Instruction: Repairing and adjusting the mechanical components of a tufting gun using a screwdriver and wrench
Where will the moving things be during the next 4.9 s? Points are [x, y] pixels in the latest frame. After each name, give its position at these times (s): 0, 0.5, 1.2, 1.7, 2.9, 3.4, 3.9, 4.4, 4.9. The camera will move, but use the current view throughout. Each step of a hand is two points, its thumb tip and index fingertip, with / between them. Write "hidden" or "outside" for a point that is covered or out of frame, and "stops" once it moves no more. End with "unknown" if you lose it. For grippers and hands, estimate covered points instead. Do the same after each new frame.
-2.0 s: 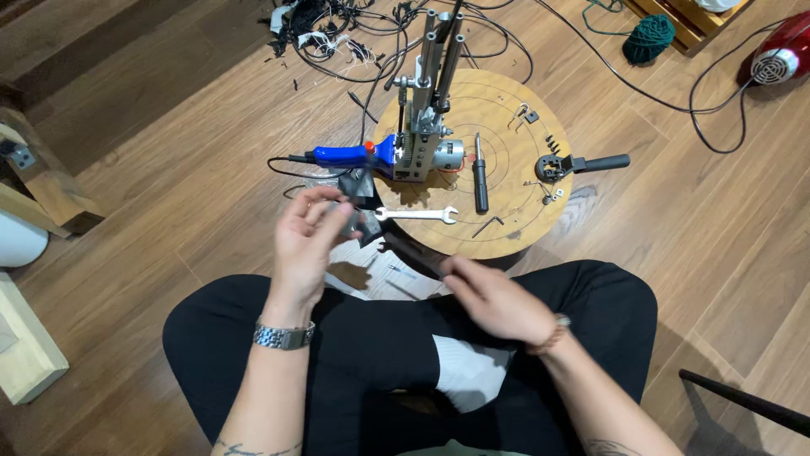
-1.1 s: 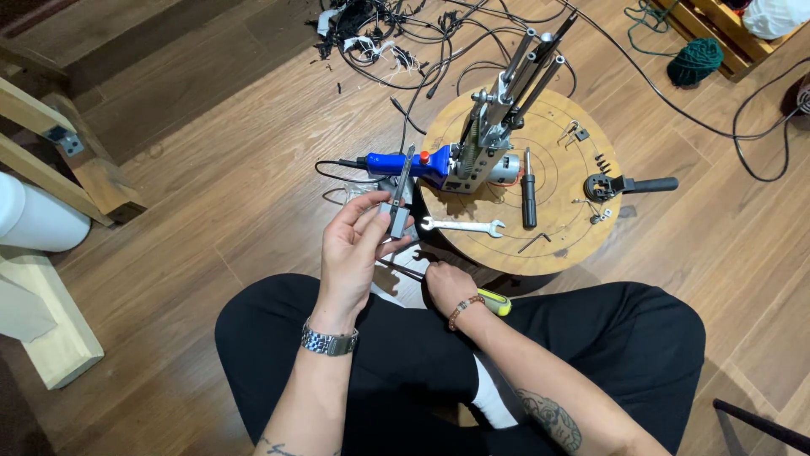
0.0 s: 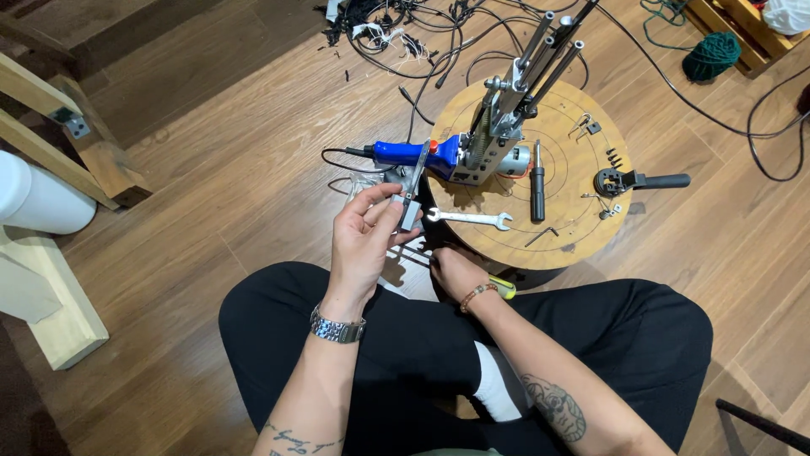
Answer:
silver slider block with long metal blade: [411, 196] [410, 198] [409, 202] [464, 251] [464, 245] [472, 230] [477, 225] [478, 227] [472, 222]
long screwdriver with yellow and black handle: [453, 272] [455, 281] [525, 285] [530, 273] [585, 249] [601, 257] [573, 322] [570, 326] [553, 296]
small flat metal scissor blade: hidden hidden [495, 290] hidden [533, 248] [535, 241] stops
left hand: [399, 204]/[400, 188] [401, 205]/[400, 188] [391, 209]/[401, 202] [473, 263]/[475, 255] [458, 249]/[460, 233] [471, 243]/[470, 220] [468, 237]/[473, 216] [473, 246]/[477, 217] [470, 239]/[471, 216]
right hand: [432, 265]/[434, 269] [429, 279]/[438, 265] [494, 289]/[477, 281] [481, 276]/[477, 266] [546, 251]/[547, 242] [596, 252]/[581, 239] [565, 317]/[528, 303] [565, 318]/[525, 308] [551, 313]/[532, 276]

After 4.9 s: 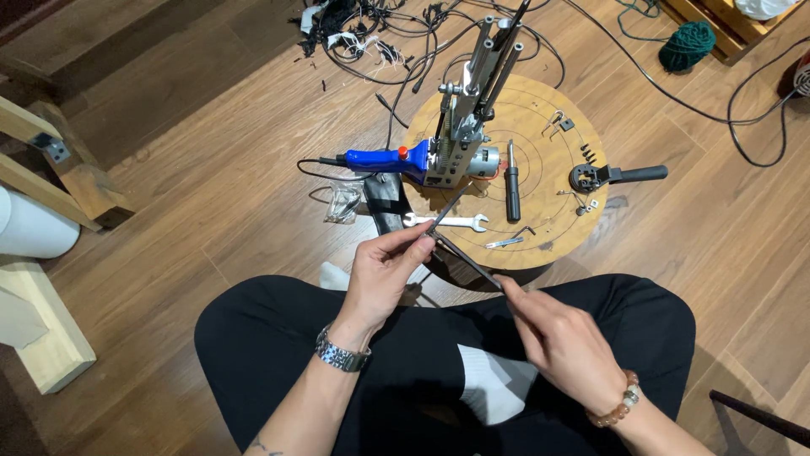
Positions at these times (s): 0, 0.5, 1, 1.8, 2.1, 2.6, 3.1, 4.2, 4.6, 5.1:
silver slider block with long metal blade: [433, 228] [439, 233] [453, 250] [467, 255] [467, 254] [429, 235] [425, 236] [431, 241] [442, 241] [455, 246]
long screwdriver with yellow and black handle: [516, 298] [523, 289] [519, 295] [533, 287] [533, 287] [541, 244] [543, 238] [523, 383] stops
left hand: [430, 245]/[433, 222] [444, 255]/[438, 222] [459, 272]/[453, 238] [470, 281]/[465, 244] [470, 280]/[467, 245] [439, 255]/[431, 224] [432, 255]/[425, 222] [435, 251]/[434, 232] [445, 254]/[444, 234] [457, 260]/[461, 240]
right hand: [516, 314]/[495, 278] [512, 291]/[511, 280] [507, 296]/[498, 280] [517, 294]/[516, 271] [516, 291]/[515, 274] [530, 241]/[525, 243] [534, 239]/[524, 230] [454, 306]/[446, 305] [441, 302]/[445, 303] [502, 236]/[504, 229]

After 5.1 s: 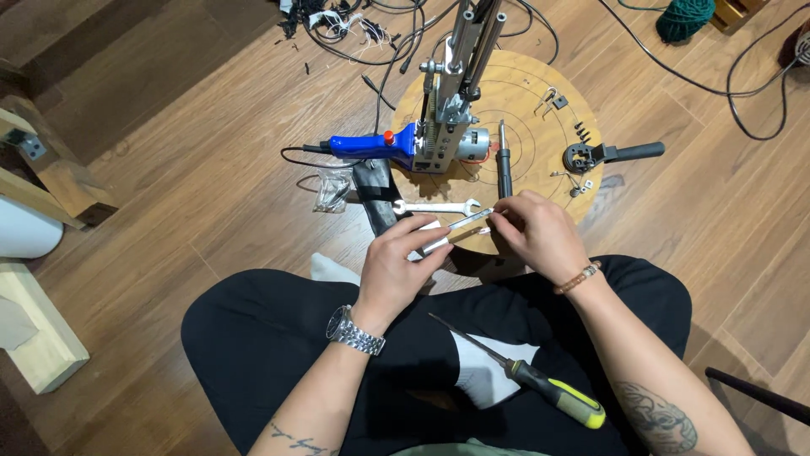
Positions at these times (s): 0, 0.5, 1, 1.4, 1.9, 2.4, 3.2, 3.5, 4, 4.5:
silver slider block with long metal blade: [444, 233] [452, 235] [454, 237] [455, 232] [455, 225] [460, 224] [472, 242] stops
small flat metal scissor blade: [490, 229] [490, 229] [503, 230] [515, 231] [516, 225] [517, 225] [499, 237] [499, 241] [509, 236] [506, 238]
left hand: [446, 248]/[449, 226] [458, 244]/[458, 225] [460, 245]/[460, 226] [463, 238]/[460, 224] [459, 217]/[457, 221] [461, 224]/[457, 222] [473, 263]/[478, 225] stops
right hand: [494, 220]/[496, 213] [505, 225]/[503, 215] [501, 235]/[499, 230] [515, 238]/[512, 231] [514, 232]/[513, 223] [515, 233]/[513, 217] [507, 245]/[504, 232] [504, 246]/[502, 236] [523, 250]/[532, 228] [532, 247]/[530, 242]

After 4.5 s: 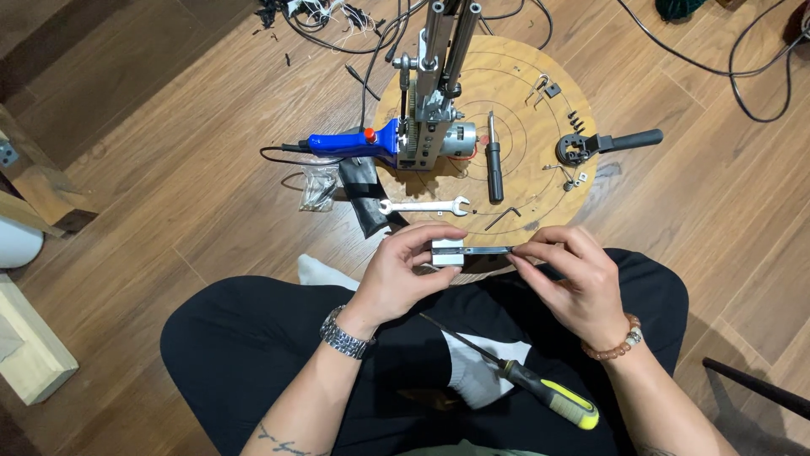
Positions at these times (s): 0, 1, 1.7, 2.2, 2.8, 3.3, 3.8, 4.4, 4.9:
silver slider block with long metal blade: [458, 252] [458, 253] [460, 254] [461, 257] [463, 258] [463, 261] [465, 270] [461, 265] [454, 253]
small flat metal scissor blade: [489, 251] [487, 252] [487, 253] [488, 254] [493, 255] [502, 256] [499, 264] [484, 266] [479, 262]
left hand: [459, 275]/[462, 234] [460, 276]/[462, 235] [458, 276]/[464, 252] [458, 276]/[469, 256] [458, 277]/[467, 261] [462, 280]/[474, 259] [463, 287]/[482, 253] [452, 287]/[463, 244] [454, 279]/[454, 221]
right hand: [518, 254]/[516, 251] [518, 257]/[517, 250] [517, 257]/[513, 256] [521, 257]/[514, 253] [518, 259]/[520, 253] [522, 260]/[521, 243] [510, 276]/[505, 253] [496, 271]/[486, 257] [475, 269]/[458, 257]

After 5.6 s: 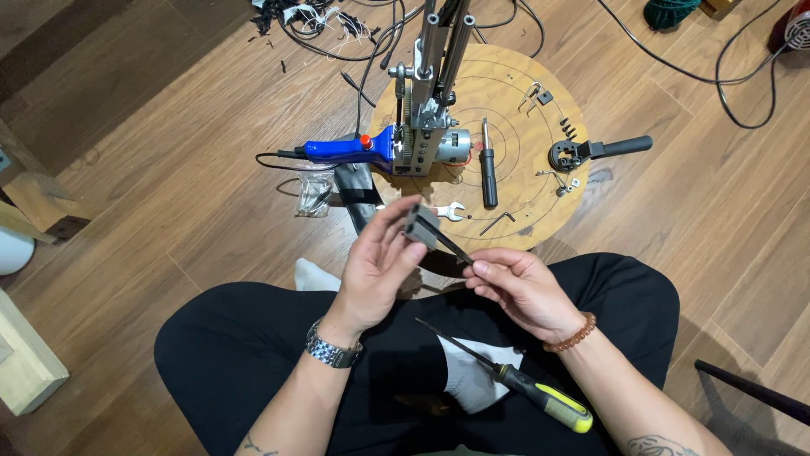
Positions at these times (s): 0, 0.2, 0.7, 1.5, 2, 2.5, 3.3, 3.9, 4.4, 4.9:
silver slider block with long metal blade: [432, 232] [421, 224] [433, 228] [436, 230] [440, 232] [440, 232] [440, 234] [442, 236] [447, 234] [457, 250]
small flat metal scissor blade: [466, 258] [478, 252] [473, 245] [471, 244] [468, 240] [467, 240] [472, 244] [478, 246] [484, 242] [477, 237]
left hand: [421, 248]/[414, 195] [409, 235]/[401, 187] [418, 244]/[412, 197] [422, 245]/[418, 199] [425, 248]/[424, 202] [425, 248]/[424, 203] [424, 248]/[425, 205] [424, 251]/[425, 208] [432, 250]/[429, 203] [448, 268]/[467, 254]
right hand: [476, 266]/[464, 255] [493, 262]/[490, 250] [490, 256]/[498, 242] [484, 255]/[491, 249] [489, 251]/[487, 249] [496, 256]/[485, 250] [500, 259]/[495, 257] [501, 258]/[511, 241] [495, 254]/[500, 227] [488, 244]/[478, 215]

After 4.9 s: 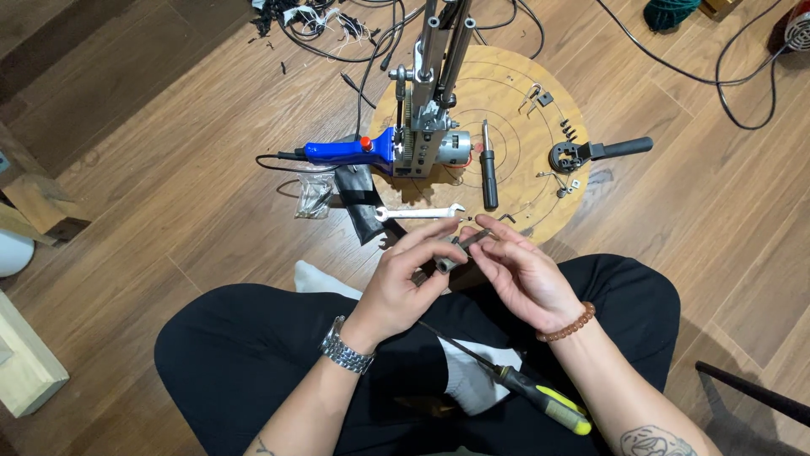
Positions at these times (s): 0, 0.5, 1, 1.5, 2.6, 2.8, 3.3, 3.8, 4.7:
silver slider block with long metal blade: [456, 252] [429, 226] [428, 236] [434, 242] [437, 245] [431, 241] [434, 246] [435, 246] [422, 237]
small flat metal scissor blade: [476, 238] [473, 243] [462, 235] [464, 240] [468, 243] [465, 240] [460, 248] [460, 247] [455, 239]
left hand: [447, 270]/[466, 256] [426, 230]/[416, 206] [423, 236]/[416, 218] [432, 242]/[424, 224] [435, 247]/[428, 228] [426, 239]/[423, 224] [431, 243]/[428, 225] [431, 243]/[428, 225] [416, 237]/[414, 218]
right hand: [487, 246]/[478, 216] [482, 240]/[480, 227] [476, 237]/[476, 231] [468, 240]/[482, 236] [466, 243]/[487, 231] [470, 254]/[494, 231] [483, 254]/[484, 248] [484, 253]/[484, 250] [479, 257]/[490, 240]

